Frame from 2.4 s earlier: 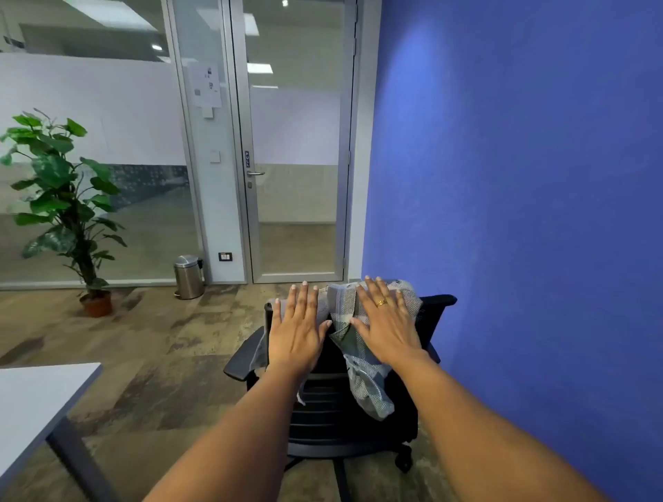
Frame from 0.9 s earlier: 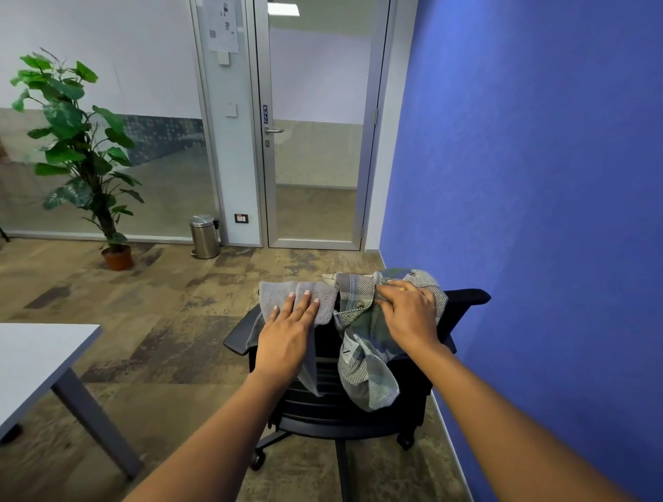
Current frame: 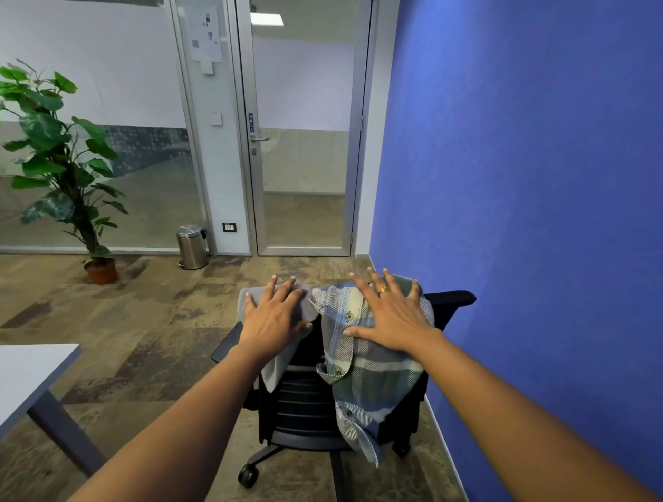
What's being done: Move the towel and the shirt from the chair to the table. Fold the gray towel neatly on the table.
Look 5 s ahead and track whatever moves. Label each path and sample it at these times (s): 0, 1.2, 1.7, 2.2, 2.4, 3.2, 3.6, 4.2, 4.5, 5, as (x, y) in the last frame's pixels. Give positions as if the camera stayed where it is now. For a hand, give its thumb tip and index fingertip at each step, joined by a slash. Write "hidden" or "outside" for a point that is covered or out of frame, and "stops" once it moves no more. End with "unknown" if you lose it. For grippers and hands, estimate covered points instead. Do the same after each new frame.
gray towel: (276, 336) (157, 357) outside outside outside outside outside outside outside outside
plaid shirt: (371, 352) (243, 333) outside outside outside outside outside outside outside outside
left hand: (312, 319)/(304, 285) (126, 318)/(135, 287) outside unknown
right hand: (343, 328)/(352, 268) (222, 291)/(223, 271) outside outside outside outside outside outside outside outside

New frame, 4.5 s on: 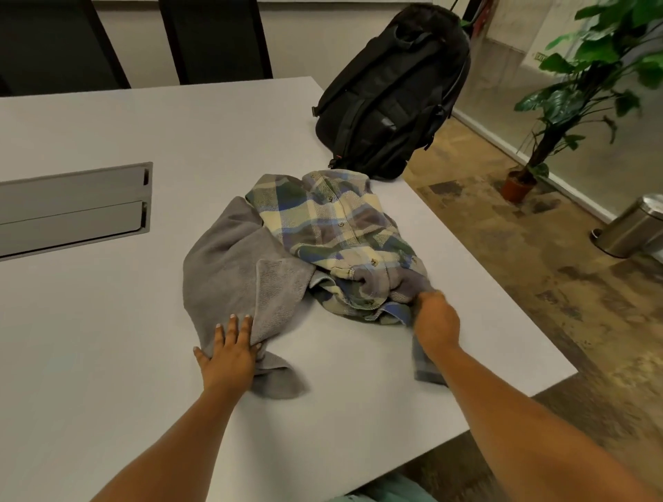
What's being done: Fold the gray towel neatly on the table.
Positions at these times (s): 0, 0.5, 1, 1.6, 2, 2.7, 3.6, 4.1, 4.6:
gray towel: (245, 279) (243, 275) (234, 271) (234, 262) (242, 263) (238, 262) (204, 282) (208, 288) (211, 316)
plaid shirt: (344, 243) (352, 239) (381, 237) (398, 228) (404, 230) (420, 239) stops
left hand: (258, 338)/(245, 311) (284, 318)/(259, 282) (264, 307)/(248, 283) (281, 286)/(246, 261) (276, 299)/(267, 259) (256, 317)/(237, 284) (184, 335)/(198, 319) (238, 345)/(238, 316) (134, 396)/(123, 392)
right hand: (427, 303)/(422, 305) (315, 278)/(310, 256) (357, 272)/(354, 248) (326, 236)/(320, 220) (352, 240)/(338, 220) (279, 284)/(280, 259) (233, 363)/(226, 359) (254, 328)/(243, 330) (215, 349)/(227, 350)

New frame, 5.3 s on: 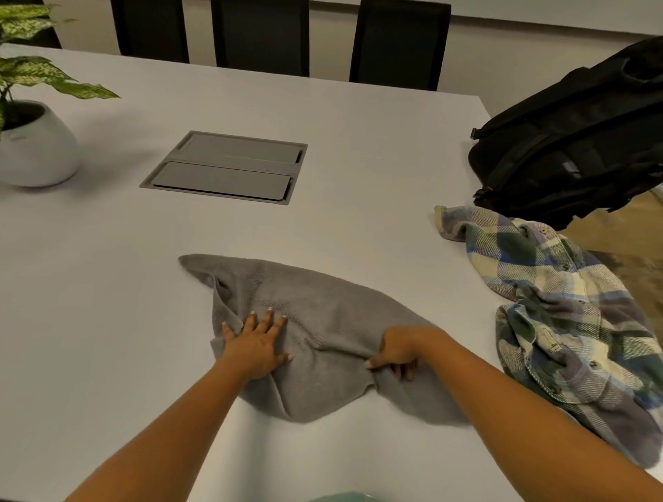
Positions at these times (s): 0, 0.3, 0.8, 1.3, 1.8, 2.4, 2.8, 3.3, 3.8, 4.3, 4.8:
gray towel: (321, 340) (322, 336) (331, 313) (338, 325) (341, 330) (346, 313) (351, 314) (347, 296) (348, 292) (333, 301) (315, 303)
left hand: (294, 349)/(283, 310) (272, 309)/(273, 291) (299, 275)/(310, 240) (301, 291)/(321, 267) (316, 313)/(305, 313) (287, 281)/(248, 263) (289, 275)/(252, 262) (279, 242)/(240, 233) (302, 262)/(283, 247) (299, 292)/(277, 269) (230, 321)/(206, 297)
right hand: (364, 363)/(391, 369) (363, 290)/(364, 285) (383, 258)/(377, 250) (355, 353)/(351, 352) (372, 277)/(362, 277) (410, 210)/(412, 207) (358, 274)/(364, 256) (376, 245)/(389, 230) (388, 269)/(389, 261) (361, 300)/(384, 280) (361, 322)/(380, 295)

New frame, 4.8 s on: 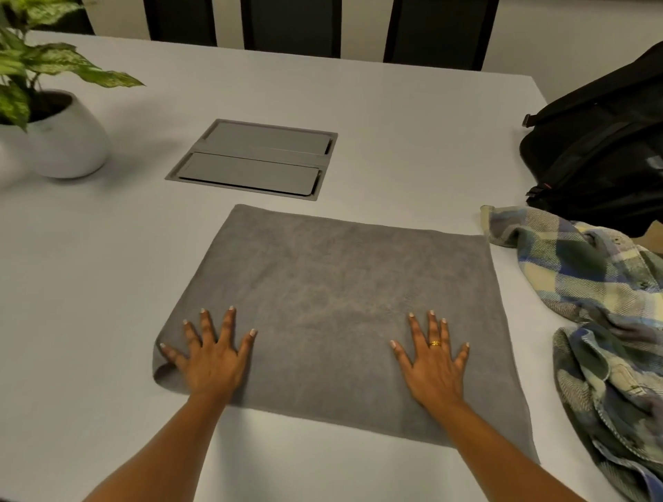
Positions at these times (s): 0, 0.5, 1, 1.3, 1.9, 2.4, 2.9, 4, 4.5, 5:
gray towel: (344, 316) (344, 318) (344, 318) (344, 318) (340, 319) (340, 325) (340, 325) (311, 324) (306, 327) (332, 319)
left hand: (252, 330)/(228, 303) (236, 357)/(209, 328) (241, 359)/(213, 332) (235, 360)/(210, 336) (276, 305)/(265, 275) (279, 293)/(274, 267) (305, 251)/(301, 229) (282, 264)/(276, 239) (260, 298)/(254, 269) (300, 291)/(280, 301)
right hand: (394, 342)/(416, 309) (420, 369)/(438, 332) (432, 371)/(450, 340) (438, 375)/(459, 342) (357, 309)/(374, 284) (366, 301)/(383, 282) (341, 253)/(357, 237) (348, 259)/(352, 250) (323, 327)/(349, 299) (381, 290)/(392, 253)

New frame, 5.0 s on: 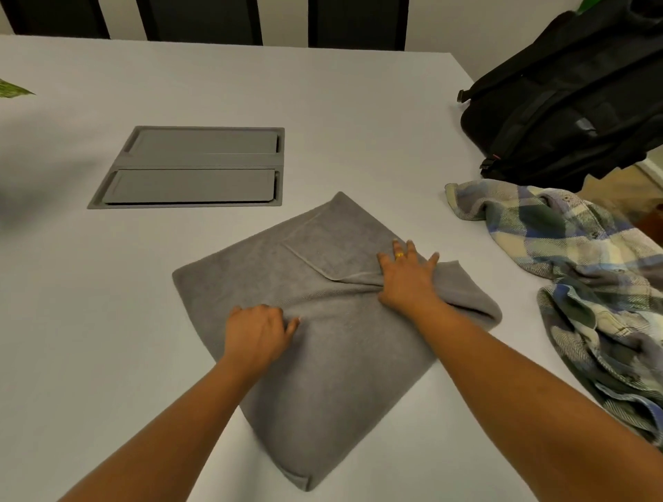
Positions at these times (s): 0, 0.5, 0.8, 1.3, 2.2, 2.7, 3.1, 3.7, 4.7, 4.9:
gray towel: (326, 326) (328, 325) (353, 324) (353, 327) (351, 326) (350, 335) (350, 338) (350, 335) (347, 292) (347, 291)
left hand: (298, 309)/(275, 324) (313, 307)/(283, 296) (345, 326)/(313, 327) (278, 316)/(284, 308) (247, 307)/(247, 309) (241, 356)/(235, 365) (246, 403)/(233, 412) (322, 423)/(304, 353) (255, 349)/(247, 342) (234, 342)/(231, 338)
right hand: (378, 288)/(379, 248) (348, 334)/(374, 274) (392, 317)/(372, 260) (376, 258)/(359, 249) (417, 336)/(426, 331) (436, 390)/(445, 390) (429, 430)/(436, 430) (372, 392)/(406, 343) (474, 350)/(472, 342) (474, 341)/(477, 342)

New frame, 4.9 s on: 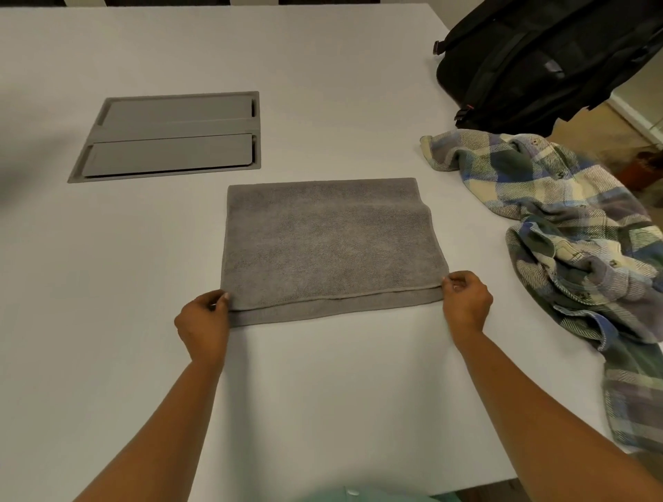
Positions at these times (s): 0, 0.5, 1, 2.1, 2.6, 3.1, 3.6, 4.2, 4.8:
gray towel: (329, 246) (332, 250) (331, 262) (329, 255) (329, 252) (330, 253) (337, 234) (333, 250) (333, 256)
left hand: (223, 293)/(220, 291) (217, 287)/(210, 281) (216, 314)/(207, 310) (262, 315)/(265, 309) (273, 329)/(270, 310) (250, 228)/(258, 229) (257, 215)/(261, 203) (258, 313)/(255, 309) (255, 319)/(249, 322)
right hand: (446, 278)/(449, 279) (459, 270)/(465, 264) (453, 291)/(461, 290) (405, 279)/(399, 269) (400, 253)/(401, 249) (407, 219)/(399, 219) (424, 220)/(420, 211) (418, 301)/(417, 297) (420, 298)/(423, 299)

